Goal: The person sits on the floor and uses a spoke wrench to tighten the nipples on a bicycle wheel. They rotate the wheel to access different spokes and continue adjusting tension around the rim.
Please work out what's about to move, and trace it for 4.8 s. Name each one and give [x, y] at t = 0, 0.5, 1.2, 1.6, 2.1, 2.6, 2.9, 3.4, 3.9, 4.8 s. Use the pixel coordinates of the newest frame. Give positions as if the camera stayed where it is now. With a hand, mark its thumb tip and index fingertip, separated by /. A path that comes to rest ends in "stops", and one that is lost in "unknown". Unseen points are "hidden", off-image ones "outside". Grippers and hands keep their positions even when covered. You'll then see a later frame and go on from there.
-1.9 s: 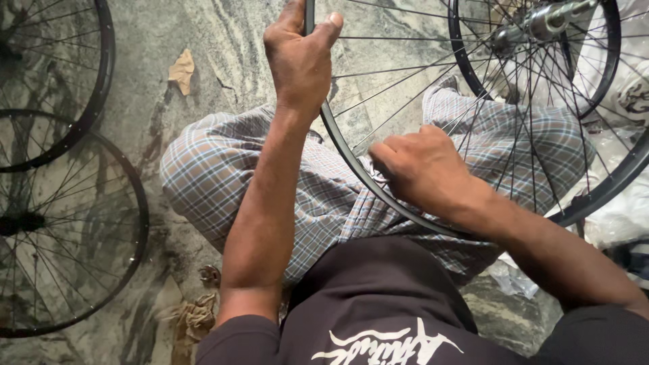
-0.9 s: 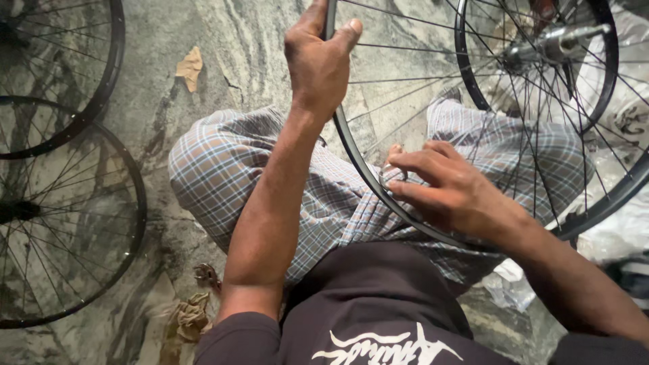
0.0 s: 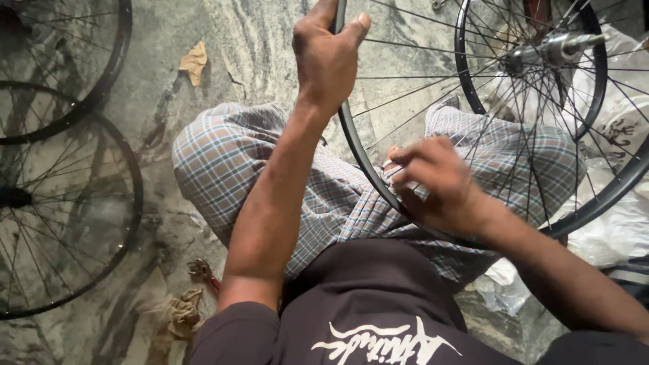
bicycle wheel with silver hub: [542, 54] [546, 54] [547, 58] [545, 62] [549, 67] [543, 66] [546, 70] [537, 71] [540, 73] [533, 70]
small round metal spoke wrench: [392, 170] [401, 163] [404, 163] [396, 176] [391, 181] [378, 151] [371, 155] [368, 160] stops
right hand: [403, 190]/[402, 182] [401, 179]/[411, 165] [410, 174]/[403, 162] [401, 199]/[390, 180] [399, 202]/[384, 178] [386, 161]/[384, 150] [376, 175]/[372, 160] [370, 175]/[377, 164] [381, 175]/[386, 168] [387, 150]/[371, 142]

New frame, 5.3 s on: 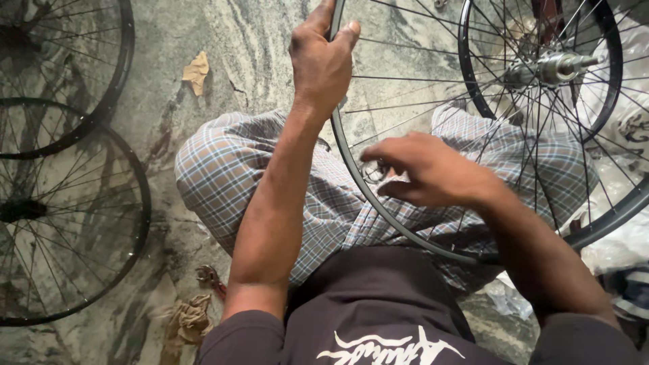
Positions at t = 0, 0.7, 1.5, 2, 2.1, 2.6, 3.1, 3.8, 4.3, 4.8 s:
bicycle wheel with silver hub: [542, 72] [543, 82] [539, 77] [537, 80] [534, 80] [534, 78] [536, 78] [540, 75] [530, 101] [546, 80]
small round metal spoke wrench: [374, 171] [375, 174] [373, 174] [378, 177] [375, 176] [378, 178] [378, 175] [388, 143] [369, 188] [377, 183]
left hand: [353, 28]/outside [358, 28]/outside [355, 33]/outside [356, 35]/outside [356, 35]/outside [359, 32]/outside [356, 40]/[339, 1] [358, 41]/[343, 5] [368, 30]/[357, 0] [358, 19]/outside
right hand: [377, 195]/[363, 163] [374, 200]/[372, 183] [390, 195]/[388, 181] [384, 198]/[383, 175] [388, 197]/[390, 183] [386, 183]/[382, 171] [384, 193]/[367, 163] [390, 148]/[391, 139] [378, 201]/[374, 184] [389, 181]/[387, 176]

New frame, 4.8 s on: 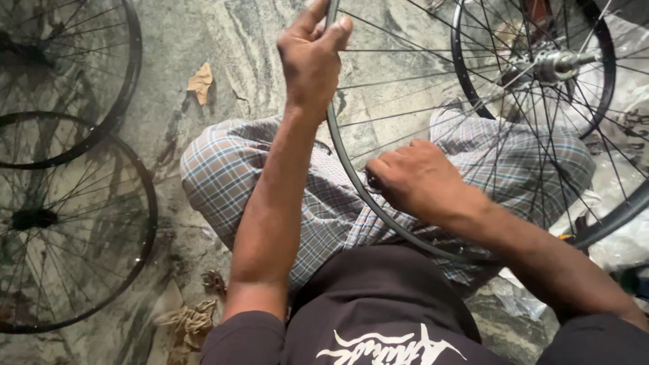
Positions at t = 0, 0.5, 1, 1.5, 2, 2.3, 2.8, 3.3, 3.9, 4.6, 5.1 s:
bicycle wheel with silver hub: [537, 70] [519, 76] stops
small round metal spoke wrench: [372, 179] [371, 179] [374, 182] [370, 176] [373, 176] [371, 175] [375, 179] [371, 178] [370, 175] [366, 174] [370, 146]
left hand: [347, 16]/outside [352, 24]/outside [349, 23]/[345, 10] [350, 22]/[345, 6] [346, 22]/outside [349, 28]/[344, 7] [350, 27]/[346, 0] [347, 25]/outside [347, 18]/[337, 1] [350, 18]/[341, 12] [345, 21]/outside
right hand: [384, 177]/[382, 173] [386, 191]/[367, 169] [366, 186]/[369, 168] [390, 175]/[385, 168] [381, 204]/[367, 173] [379, 174]/[368, 161] [374, 191]/[370, 166] [384, 197]/[383, 186] [366, 186]/[376, 173] [369, 182]/[375, 173] [381, 156]/[382, 147]

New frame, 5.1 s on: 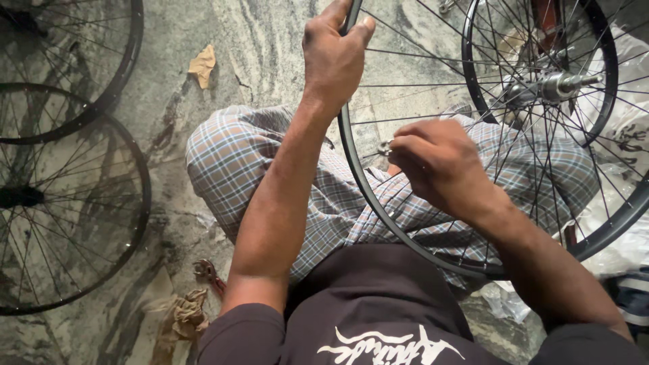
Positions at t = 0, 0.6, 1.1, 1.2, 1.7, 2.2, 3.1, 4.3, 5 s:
bicycle wheel with silver hub: [540, 90] [529, 110] [562, 50] [557, 53] [553, 48] [551, 47] [544, 43] [550, 47] [538, 43]
small round metal spoke wrench: [385, 149] [366, 187] [388, 178] [393, 175] [387, 173] [388, 174] [383, 175] [392, 171] [384, 174]
left hand: [367, 22]/outside [370, 27]/outside [367, 4]/outside [365, 15]/outside [362, 6]/[354, 3] [357, 5]/[350, 23] [351, 2]/[342, 20] [358, 5]/[347, 19] [346, 10]/[339, 4]
right hand: [396, 160]/[397, 151] [369, 199]/[367, 170] [403, 177]/[399, 170] [396, 177]/[397, 168] [399, 175]/[392, 164] [396, 190]/[382, 162] [399, 183]/[390, 167] [408, 189]/[397, 177] [388, 172]/[392, 167]

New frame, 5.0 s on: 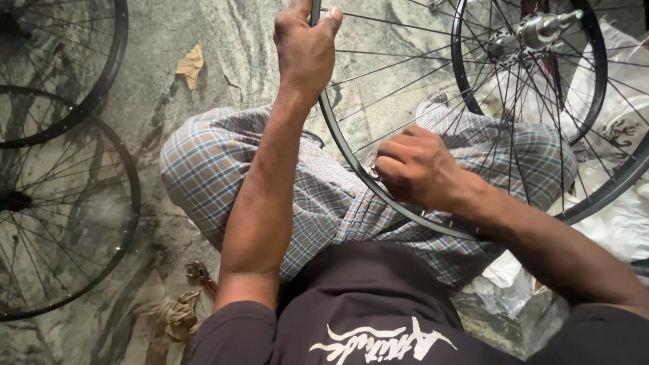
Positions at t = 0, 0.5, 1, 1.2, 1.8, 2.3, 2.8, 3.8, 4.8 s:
small round metal spoke wrench: [377, 171] [385, 164] [375, 169] [377, 171] [379, 167] [381, 174] [383, 177] [379, 175] [371, 154]
left hand: [335, 11]/[327, 5] [332, 6]/[326, 25] [335, 6]/[334, 18] [337, 9]/[333, 28] [340, 5]/[335, 17] [345, 12]/outside [339, 10]/outside [341, 19]/outside [346, 18]/outside
right hand: [382, 170]/[385, 164] [383, 175]/[386, 164] [374, 174]/[383, 164] [375, 176]/[380, 164] [387, 172]/[382, 166] [383, 179]/[375, 167] [404, 184]/[381, 177] [386, 182]/[384, 171] [379, 148]/[381, 144]

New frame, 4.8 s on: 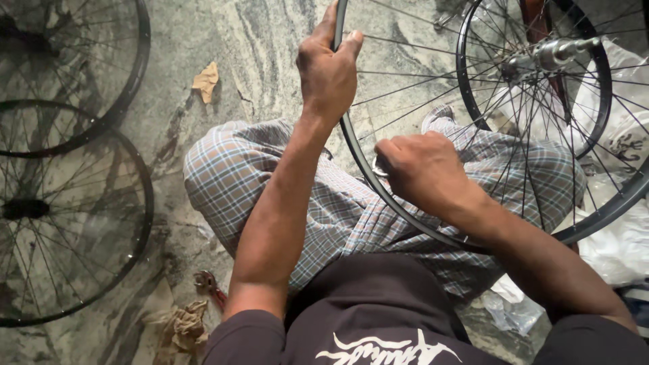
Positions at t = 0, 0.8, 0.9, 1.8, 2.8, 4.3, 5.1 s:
bicycle wheel with silver hub: [537, 59] [535, 65] [537, 61] [537, 63] [538, 58] [544, 66] [529, 72]
small round metal spoke wrench: [379, 166] [386, 172] [391, 166] [384, 165] [388, 155] [388, 170] [371, 169]
left hand: [357, 36]/outside [363, 28]/outside [355, 47]/[335, 16] [357, 38]/[343, 6] [358, 33]/[347, 7] [361, 35]/[344, 1] [346, 11]/outside
right hand: [387, 160]/[390, 157] [389, 192]/[378, 162] [382, 173]/[390, 155] [398, 183]/[396, 172] [384, 169]/[398, 159] [399, 182]/[384, 171] [377, 167]/[364, 152]

